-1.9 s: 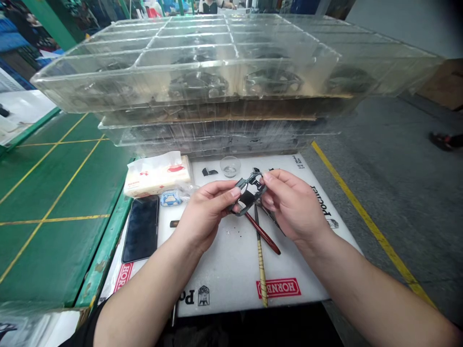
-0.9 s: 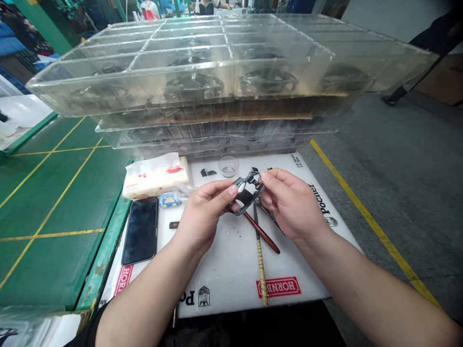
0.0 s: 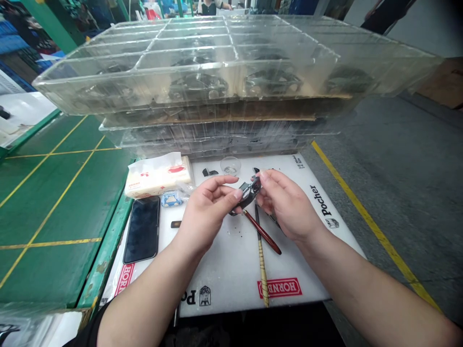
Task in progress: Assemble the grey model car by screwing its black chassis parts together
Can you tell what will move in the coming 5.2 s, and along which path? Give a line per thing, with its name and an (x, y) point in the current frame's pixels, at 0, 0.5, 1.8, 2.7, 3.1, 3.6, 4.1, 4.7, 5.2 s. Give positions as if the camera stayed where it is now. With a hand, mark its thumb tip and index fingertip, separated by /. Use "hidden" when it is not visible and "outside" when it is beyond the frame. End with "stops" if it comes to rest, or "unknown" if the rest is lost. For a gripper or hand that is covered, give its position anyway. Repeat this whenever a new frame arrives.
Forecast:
grey model car body: (247, 196) (252, 198) (249, 193) (245, 196) (244, 197) (249, 192) (243, 198) (243, 188) (242, 208)
left hand: (247, 190)/(238, 181) (264, 211)/(249, 200) (256, 207)/(245, 186) (240, 184)/(237, 183) (242, 187)/(238, 183) (252, 200)/(244, 179) (242, 186)/(240, 186) (251, 205)/(238, 172) (244, 229)/(237, 190)
right hand: (255, 172)/(254, 186) (248, 180)/(253, 191) (263, 167)/(263, 191) (258, 172)/(259, 194) (257, 171)/(260, 194) (262, 167)/(263, 189) (256, 173)/(258, 195) (265, 164)/(267, 192) (244, 238)/(256, 204)

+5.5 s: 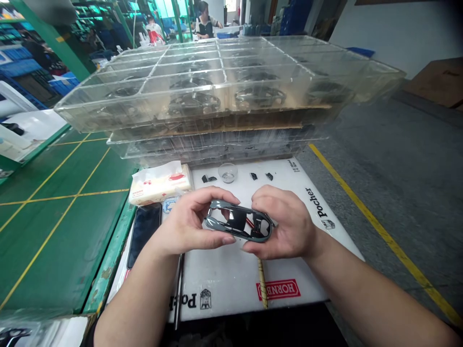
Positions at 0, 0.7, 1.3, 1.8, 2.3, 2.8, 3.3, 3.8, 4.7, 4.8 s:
grey model car body: (239, 221) (235, 194) (235, 192) (236, 195) (238, 195) (236, 197) (235, 191) (233, 194) (237, 196) (237, 196)
left hand: (240, 240)/(237, 205) (232, 215)/(227, 179) (240, 201)/(234, 178) (242, 205)/(238, 184) (235, 195)/(235, 183) (227, 183)/(232, 191) (242, 206)/(233, 177) (242, 211)/(234, 185) stops
right hand: (235, 248)/(254, 225) (240, 206)/(242, 187) (247, 188)/(245, 178) (248, 188)/(244, 179) (246, 189)/(242, 180) (246, 190)/(241, 181) (249, 181)/(247, 178) (249, 183)/(249, 180) (254, 183)/(249, 181) (255, 182)/(249, 180)

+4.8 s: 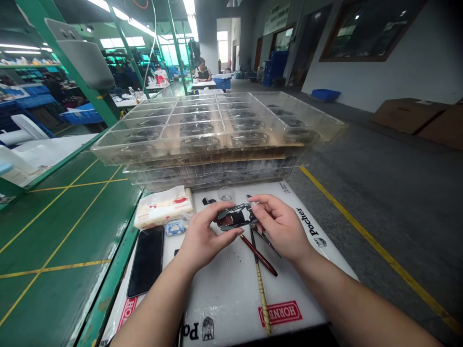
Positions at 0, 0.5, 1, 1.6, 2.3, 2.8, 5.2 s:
left hand: (241, 230)/(235, 207) (238, 224)/(234, 204) (241, 225)/(237, 208) (244, 232)/(237, 209) (233, 213)/(234, 211) (236, 220)/(234, 207) (243, 233)/(245, 220)
right hand: (251, 204)/(246, 203) (247, 203)/(242, 205) (243, 207)/(249, 217) (246, 200)/(254, 220) (243, 206)/(251, 224) (246, 202)/(251, 219) unknown

